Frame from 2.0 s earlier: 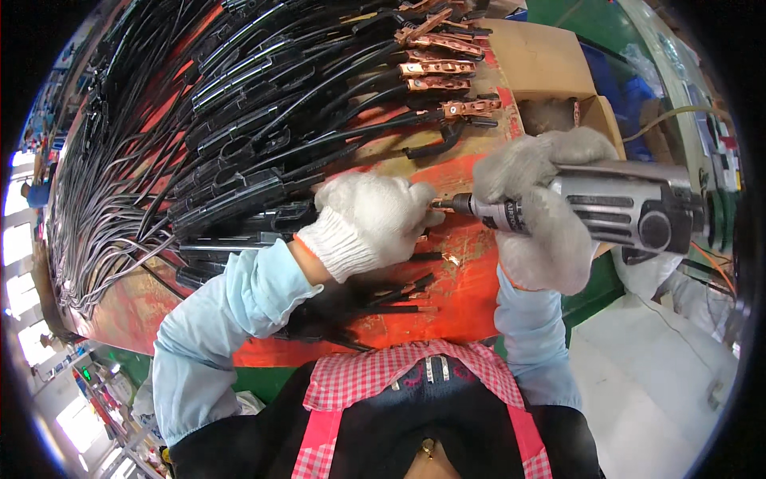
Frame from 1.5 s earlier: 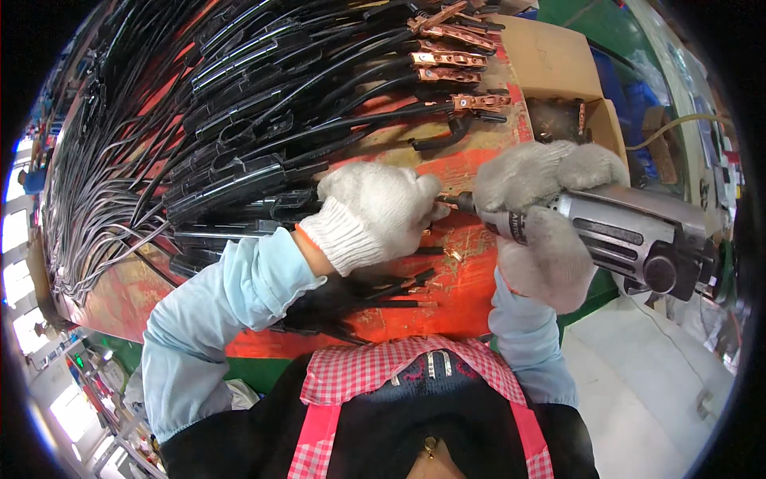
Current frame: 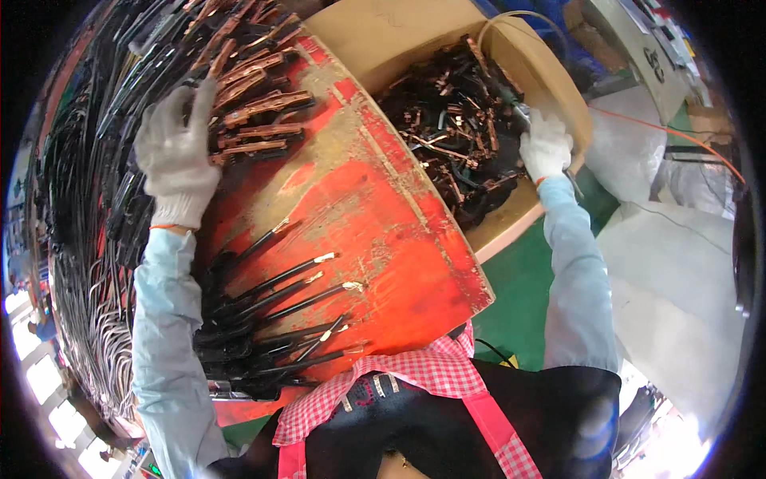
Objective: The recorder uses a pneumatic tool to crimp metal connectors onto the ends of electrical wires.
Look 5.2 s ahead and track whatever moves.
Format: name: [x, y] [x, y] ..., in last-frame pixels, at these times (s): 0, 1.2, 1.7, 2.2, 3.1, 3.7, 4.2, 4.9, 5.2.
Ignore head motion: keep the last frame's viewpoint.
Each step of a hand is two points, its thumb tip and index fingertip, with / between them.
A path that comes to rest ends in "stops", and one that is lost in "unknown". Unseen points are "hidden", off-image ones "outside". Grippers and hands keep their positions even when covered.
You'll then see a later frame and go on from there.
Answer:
copper clamp connector: [251, 148] [271, 158] stops
copper clamp connector: hidden [347, 184] [335, 224] [338, 233] [323, 244] [316, 243] [314, 247] [316, 260] [314, 265]
black cable with handle sleeve: [221, 269] [212, 283] [210, 277] [210, 282] [207, 289] [198, 302] stops
left hand: [199, 139]/[213, 79] [283, 239]/[293, 216] [302, 243]/[307, 239] [306, 252]/[311, 246] [303, 261]/[306, 266] [290, 264]/[285, 255] [287, 271]/[286, 263] [292, 279]/[284, 272] [297, 284]/[284, 282]
right hand: [519, 130]/[528, 111] [365, 202]/[352, 171] [328, 241]/[335, 219] [342, 249]/[330, 222] [329, 255]/[316, 235] [326, 255]/[305, 232] [321, 255]/[303, 236] [326, 267]/[305, 244] [320, 271]/[301, 248]

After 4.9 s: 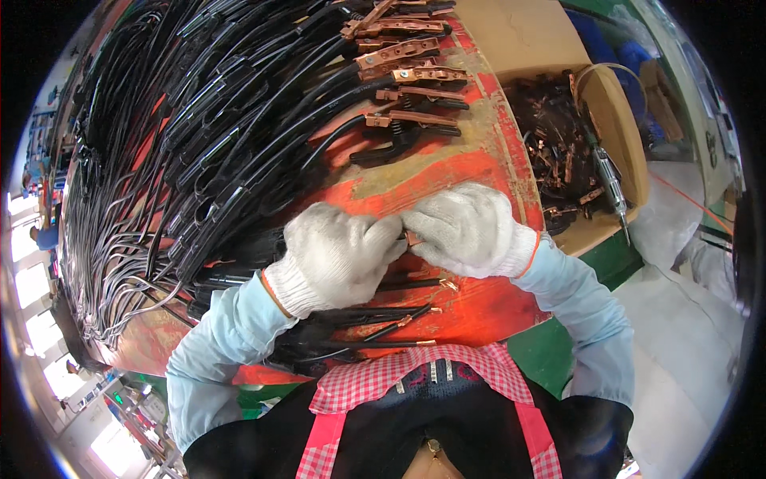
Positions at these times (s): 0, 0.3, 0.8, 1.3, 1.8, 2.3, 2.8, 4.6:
silver pneumatic tool: [608, 177] [608, 177] [608, 177] [594, 159] [655, 224] [597, 204] [587, 233] [646, 173]
copper clamp connector: [413, 237] [410, 241] [447, 230] [446, 226] [443, 193] [431, 199] [432, 200] [441, 196]
black cable with handle sleeve: [266, 251] [268, 249] [264, 248] [278, 244] [283, 233] [285, 230] [292, 230] [272, 220]
left hand: [380, 249]/[376, 240] [384, 256]/[373, 251] [404, 265]/[395, 219] [417, 248]/[412, 213] [417, 213]/[405, 192] [420, 216]/[403, 203] [417, 214]/[403, 204] [392, 198]/[384, 181]
right hand: [418, 247]/[408, 218] [412, 249]/[404, 221] [532, 163]/[557, 124] [592, 184]/[612, 164] [608, 184]/[615, 145] [555, 178]/[549, 108] [482, 211]/[538, 162] [609, 153]/[606, 136]

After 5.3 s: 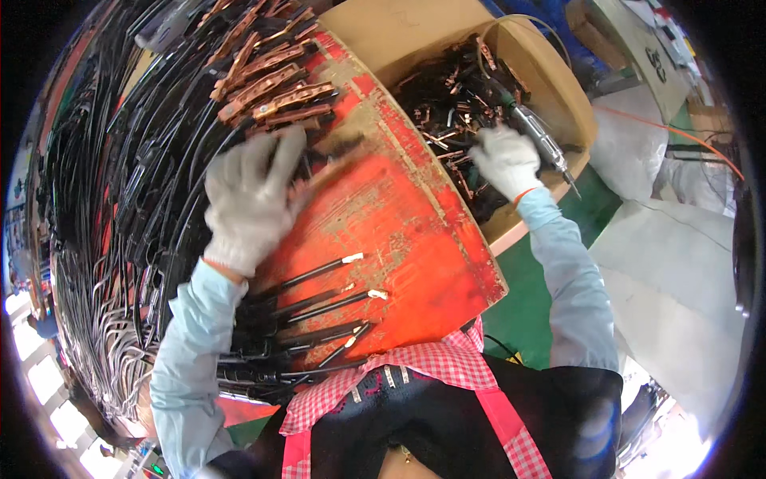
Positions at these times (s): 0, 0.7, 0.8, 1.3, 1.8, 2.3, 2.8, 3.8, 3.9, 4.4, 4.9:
copper clamp connector: hidden hidden hidden hidden [377, 211] [378, 241] [379, 248] [355, 263] [354, 264] [365, 255] [379, 248]
black cable with handle sleeve: [215, 234] [240, 248] stops
black cable with handle sleeve: [245, 305] [222, 301] [227, 298] [222, 298] [216, 302] [222, 308] [222, 309] [220, 306] [222, 308] [224, 305] [234, 299]
left hand: [301, 184]/[302, 132] [313, 256]/[308, 247] [314, 251]/[319, 242] [333, 249]/[341, 241] [328, 241]/[342, 251] [344, 259]/[353, 256] [347, 261]/[349, 251] [316, 291]/[325, 276] [317, 292]/[324, 278] [337, 286]/[330, 257] [354, 278]/[346, 240]
right hand: [479, 154]/[490, 142] [466, 168]/[466, 175] [468, 175]/[469, 180] [453, 169]/[464, 167] [394, 226]/[389, 189] [379, 254]/[384, 232] [379, 262]/[386, 240] [374, 276]/[353, 242] [372, 277]/[351, 243] [393, 223]/[382, 176] [527, 142]/[544, 121]

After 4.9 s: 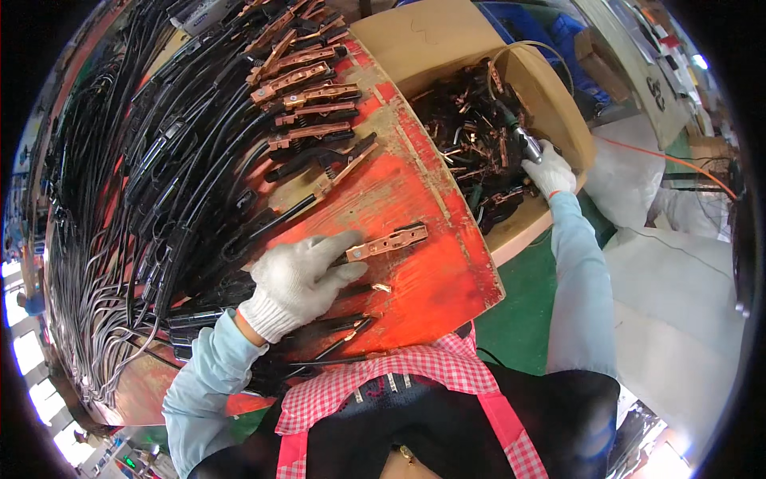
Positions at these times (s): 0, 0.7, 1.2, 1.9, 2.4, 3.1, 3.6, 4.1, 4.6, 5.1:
silver pneumatic tool: [527, 141] [458, 206] [203, 279] [200, 284] [258, 311] [549, 125] [532, 150] stops
copper clamp connector: [387, 243] [365, 218] [371, 227] [366, 224] [366, 225] [324, 126] [350, 146] stops
copper clamp connector: hidden hidden hidden hidden hidden hidden hidden hidden [416, 219] [392, 249]
black cable with handle sleeve: [233, 287] [234, 272] [239, 278] [240, 279] [240, 280] [231, 210] [233, 215] [231, 242] stops
black cable with handle sleeve: hidden hidden hidden hidden hidden [266, 304] [266, 304] [214, 308] [200, 305] [207, 309]
left hand: [359, 272]/[354, 236] [350, 237]/[341, 221] [360, 247]/[347, 230] [360, 240]/[343, 233] [362, 237]/[342, 235] [312, 171]/[298, 135] [323, 193]/[329, 139] [313, 272]/[310, 262] [338, 264]/[344, 253] [347, 267]/[352, 267]
right hand: [526, 163]/[543, 145] [501, 183]/[461, 135] [403, 207]/[416, 125] [378, 241]/[421, 169] [383, 232]/[416, 171] [542, 145]/[560, 132] [498, 138]/[509, 127] [518, 150]/[523, 144] [425, 217]/[419, 186] [393, 266]/[387, 244]

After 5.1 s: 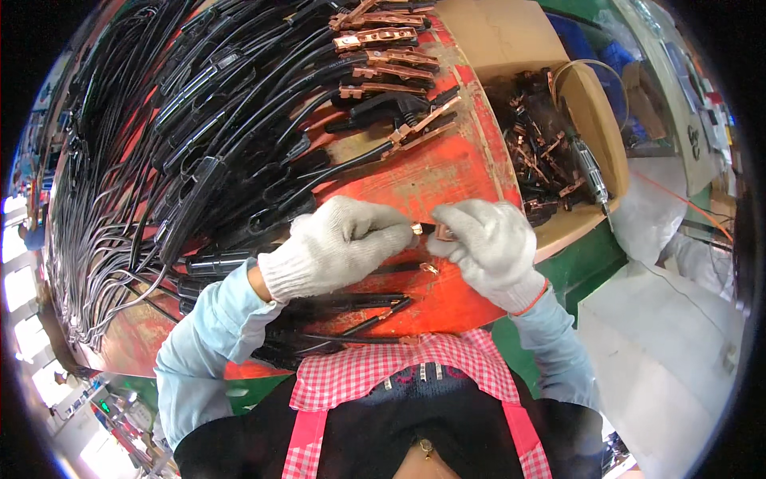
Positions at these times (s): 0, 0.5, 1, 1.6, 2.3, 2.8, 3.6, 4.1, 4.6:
silver pneumatic tool: [588, 165] [588, 165] [588, 165] [588, 165] [588, 165] [583, 157] [596, 174] [579, 198] [571, 214]
copper clamp connector: [444, 231] [425, 246] [413, 246] [408, 242] [416, 242] [438, 241] [424, 190] stops
black cable with handle sleeve: [233, 261] [233, 260] [230, 263] [237, 252] [240, 255] [255, 256] [254, 241] [256, 246] [258, 247]
left hand: [398, 240]/[400, 241] [404, 254]/[399, 254] [398, 252]/[389, 261] [372, 252]/[371, 241] [378, 265]/[376, 240] [412, 268]/[402, 228] [405, 206]/[389, 194] [411, 212]/[385, 204] [396, 214]/[392, 200]
right hand: [440, 249]/[442, 224] [429, 256]/[422, 228] [420, 250]/[422, 236] [416, 255]/[406, 229] [422, 246]/[418, 208] [581, 180]/[599, 161] [564, 171]/[558, 125] [498, 206]/[518, 142] [454, 234]/[508, 165]

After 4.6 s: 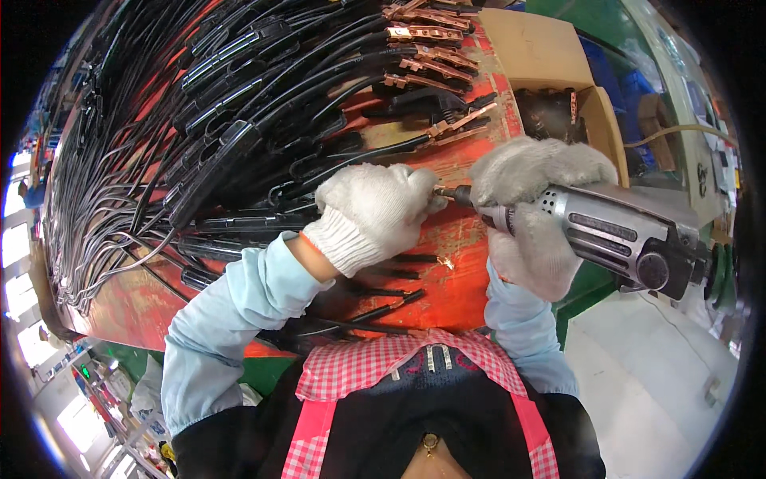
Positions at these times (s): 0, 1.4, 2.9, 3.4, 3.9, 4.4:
silver pneumatic tool: [592, 225] [605, 191] stops
copper clamp connector: [444, 190] [462, 98] [447, 97] stops
copper clamp connector: hidden hidden [439, 303] [493, 233] [465, 238] [459, 239]
black cable with handle sleeve: [273, 223] [303, 127] [309, 144] stops
black cable with handle sleeve: [221, 249] [221, 249] [266, 260] [274, 247] [279, 241] [282, 242]
left hand: [417, 206]/[414, 193] [422, 117]/[426, 80] [425, 244]/[426, 247] [432, 235]/[433, 238] [430, 246]/[432, 245] [433, 245]/[436, 245]
right hand: [488, 229]/[546, 173] [550, 175]/[563, 164] [452, 229]/[431, 242] [490, 244]/[494, 226] [453, 258]/[459, 227] [460, 252]/[460, 224]

